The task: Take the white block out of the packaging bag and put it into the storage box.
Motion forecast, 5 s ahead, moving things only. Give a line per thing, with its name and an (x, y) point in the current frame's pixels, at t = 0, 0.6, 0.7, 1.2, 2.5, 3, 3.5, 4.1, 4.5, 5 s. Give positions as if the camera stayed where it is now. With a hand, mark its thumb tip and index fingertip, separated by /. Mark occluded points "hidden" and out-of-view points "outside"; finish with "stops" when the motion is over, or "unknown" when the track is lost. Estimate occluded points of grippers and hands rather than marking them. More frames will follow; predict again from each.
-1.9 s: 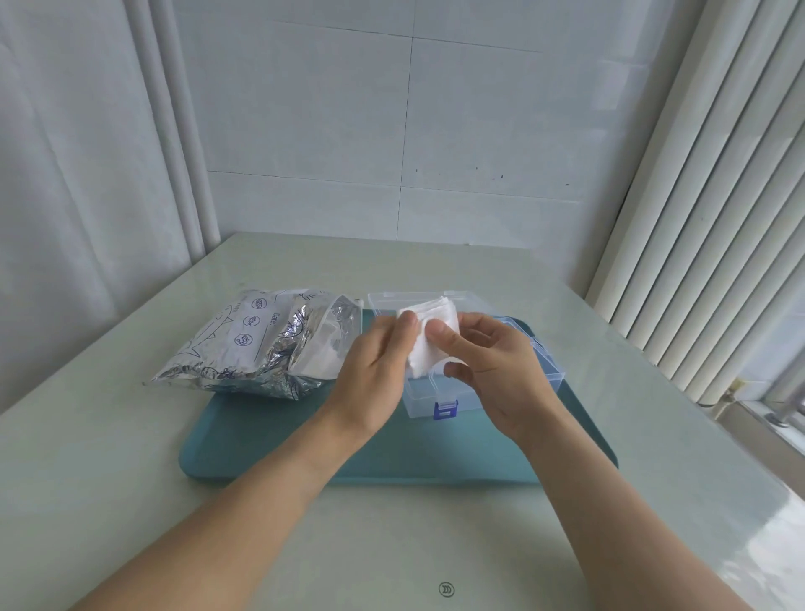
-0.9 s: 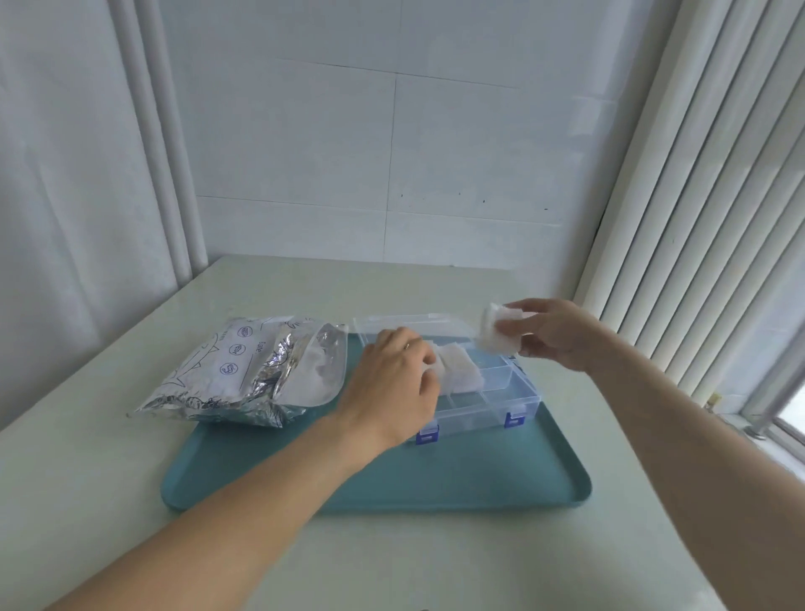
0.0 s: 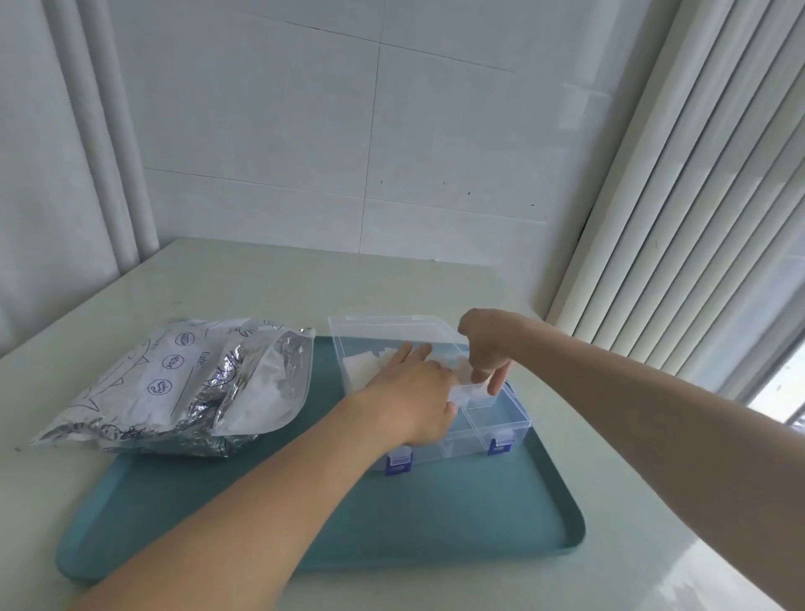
stack of white square pads: (475, 384) (476, 389) (475, 386) (481, 392) (456, 391) hidden hidden hidden hidden hidden
stack of white square pads: hidden hidden hidden hidden (236, 378) (384, 372) (392, 388) (436, 361) (400, 375) (408, 375)
left hand: (454, 392)/(448, 367) (456, 388)/(448, 374) (457, 388)/(450, 371) (463, 329)/(464, 332) (193, 333)/(201, 352) (310, 336)/(304, 316) (365, 368)/(363, 376) (347, 367)/(349, 357) (356, 383)/(349, 354) (350, 391)/(362, 359)
right hand: (474, 374)/(471, 348) (480, 378)/(458, 374) (477, 385)/(456, 370) (474, 379)/(469, 393) (231, 391)/(239, 382) (357, 377)/(360, 368) (385, 406)/(389, 364) (436, 371)/(438, 358) (403, 384)/(411, 377) (411, 386)/(423, 379)

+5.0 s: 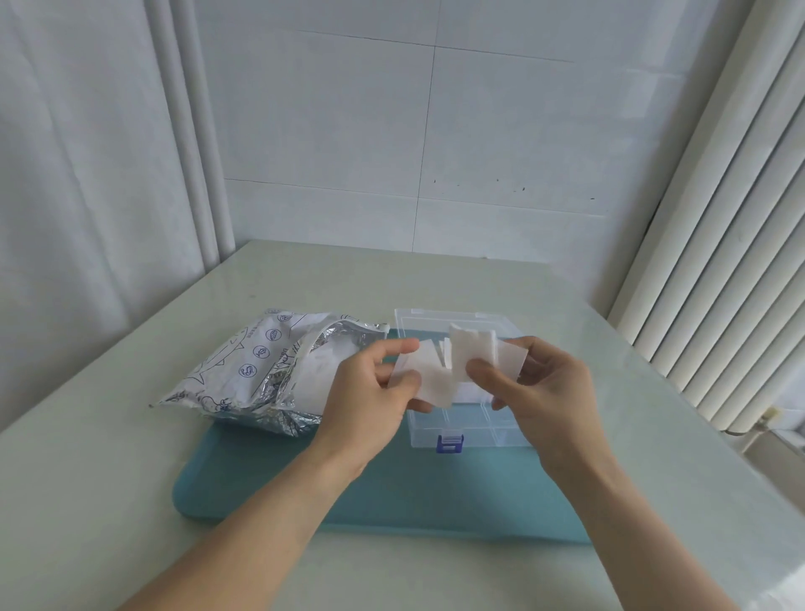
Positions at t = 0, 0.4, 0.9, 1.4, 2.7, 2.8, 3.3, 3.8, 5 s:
stack of white square pads: (465, 362) (465, 390) (457, 372) (444, 370) (465, 400) (469, 396) (466, 404) (514, 365) (535, 385)
left hand: (410, 375)/(421, 345) (440, 374)/(455, 366) (424, 358)/(428, 354) (419, 347)/(426, 346) (439, 400)/(458, 377) (438, 396)/(462, 381) (448, 388)/(435, 353) (453, 401)/(444, 365) (453, 398)/(446, 370)
right hand: (468, 371)/(481, 365) (466, 409)/(476, 393) (500, 342)/(484, 353) (456, 375)/(466, 385) (477, 387)/(477, 380) (472, 386)/(472, 379) (470, 390)/(468, 382) (540, 350)/(532, 346) (540, 384)/(521, 373)

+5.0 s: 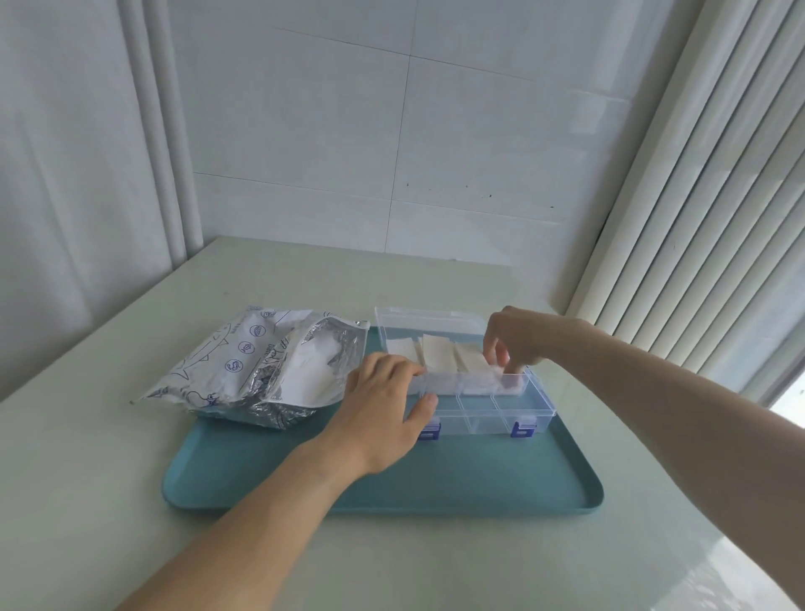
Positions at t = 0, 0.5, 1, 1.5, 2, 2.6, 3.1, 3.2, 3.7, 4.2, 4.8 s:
stack of white square pads: (506, 375) (487, 371) (487, 371) (487, 371) hidden hidden hidden hidden hidden hidden hidden
stack of white square pads: hidden hidden (298, 366) (311, 355) (397, 340) (417, 375) (419, 373) (420, 371) (405, 370) (397, 360) (430, 389)
left hand: (432, 388)/(425, 363) (328, 321)/(304, 301) (275, 323)/(260, 356) (277, 314)/(272, 346) (355, 315)/(356, 306) (411, 366)/(415, 344) (403, 367)/(411, 343) (403, 367)/(410, 345) (400, 358)/(412, 350) (391, 368)/(396, 342) (428, 394)/(435, 367)
right hand: (508, 376)/(491, 366) (380, 347)/(384, 343) (293, 378)/(309, 366) (303, 366)/(307, 341) (395, 342)/(405, 316) (432, 369)/(420, 356) (449, 352)/(446, 357) (457, 346)/(454, 351) (431, 359)/(429, 358) (456, 359)/(464, 340) (441, 354)/(441, 346)

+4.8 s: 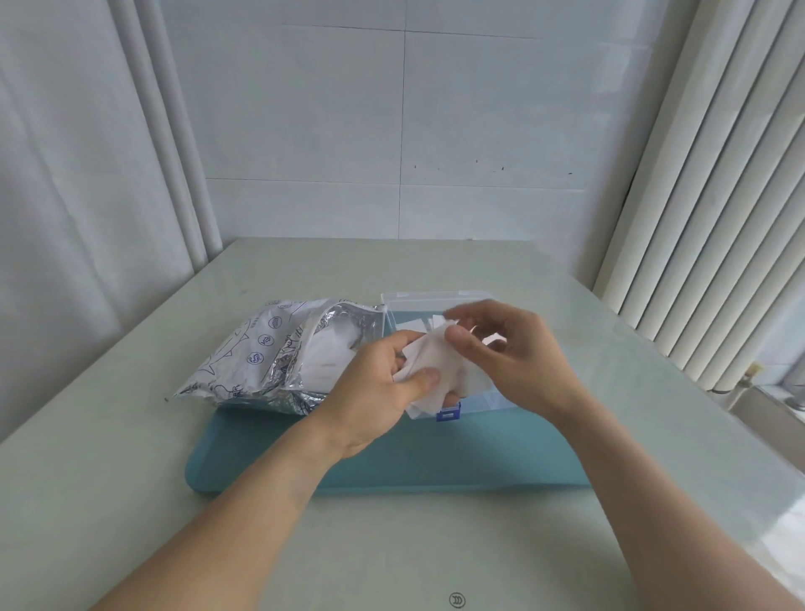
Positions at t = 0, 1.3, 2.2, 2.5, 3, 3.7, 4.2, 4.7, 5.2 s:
stack of white square pads: (439, 367) (432, 370) (498, 301) (526, 330) (520, 341) (520, 346) (518, 340) stops
left hand: (437, 372)/(443, 345) (428, 336)/(457, 355) (419, 332)/(442, 347) (432, 372)/(442, 378) (430, 368)/(441, 378) (426, 364)/(438, 375) (344, 290)/(341, 286) (282, 305)/(272, 341) (281, 301)/(267, 337)
right hand: (447, 331)/(447, 322) (431, 372)/(462, 354) (502, 297)/(500, 300) (541, 311)/(515, 312) (518, 325)/(521, 308) (521, 351)/(504, 336) (486, 277)/(480, 276) (308, 362)/(321, 352) (314, 330)/(322, 326)

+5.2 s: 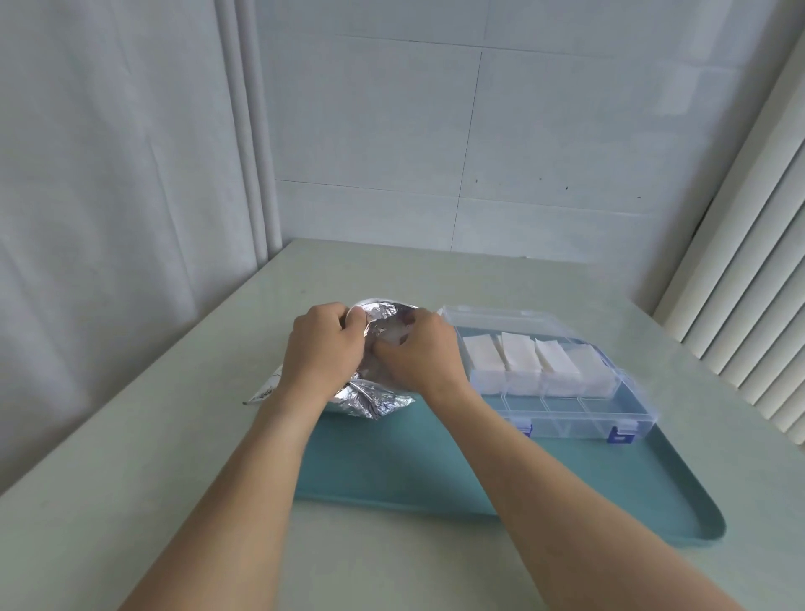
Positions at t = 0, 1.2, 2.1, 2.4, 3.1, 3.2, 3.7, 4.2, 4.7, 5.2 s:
silver foil packaging bag: (346, 360) (374, 367) stops
loose bunch of white square pads: (392, 338) (415, 350) (525, 375) (521, 398) (535, 386) (545, 382) (529, 396) (519, 391) (520, 428) (520, 431)
left hand: (355, 308)/(342, 343) (392, 309)/(388, 336) (535, 368)/(500, 329) (496, 365)/(493, 345) (477, 367)/(484, 367) (475, 366)/(479, 367) (529, 409)/(523, 413) (487, 375)/(494, 391) (514, 431)/(511, 447) (511, 425)/(505, 439)
right hand: (383, 339)/(389, 335) (401, 345)/(415, 349) (536, 381)/(519, 363) (525, 406)/(507, 379) (543, 379)/(529, 363) (551, 376)/(539, 360) (518, 391)/(537, 379) (547, 404)/(545, 385) (533, 395)/(550, 385) (554, 434)/(554, 406)

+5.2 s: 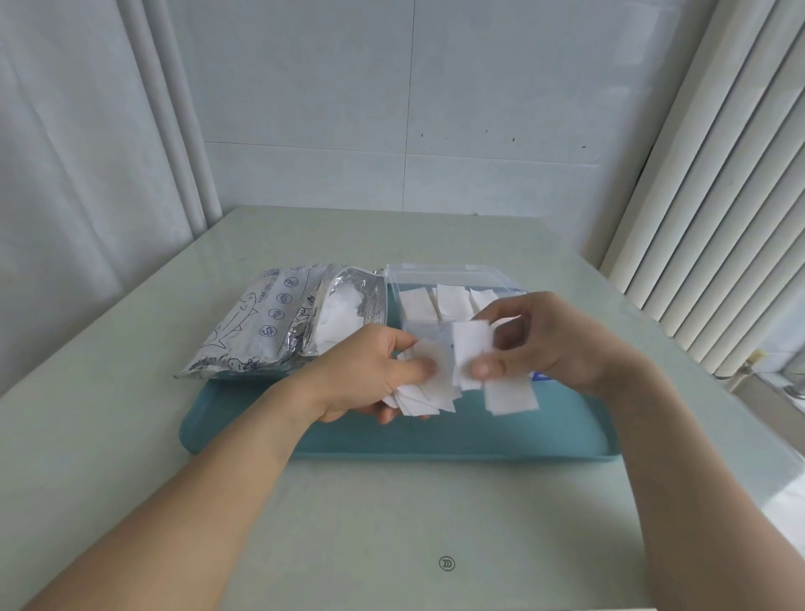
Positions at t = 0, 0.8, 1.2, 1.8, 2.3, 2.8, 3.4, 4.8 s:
loose bunch of white square pads: (443, 374) (432, 393) (440, 415) (430, 399) (438, 331) (444, 320) (455, 355) (478, 293)
left hand: (435, 370)/(431, 383) (435, 387)/(428, 404) (436, 417)/(434, 430) (444, 394)/(438, 415) (424, 338)/(431, 319) (415, 306)/(443, 317) (428, 329)/(430, 359) (407, 314)/(431, 314)
right hand: (469, 372)/(474, 347) (481, 367)/(481, 323) (450, 420)/(444, 371) (424, 405)/(430, 366) (479, 307)/(492, 302) (447, 307)/(468, 309) (464, 354)/(462, 320) (474, 288)/(471, 307)

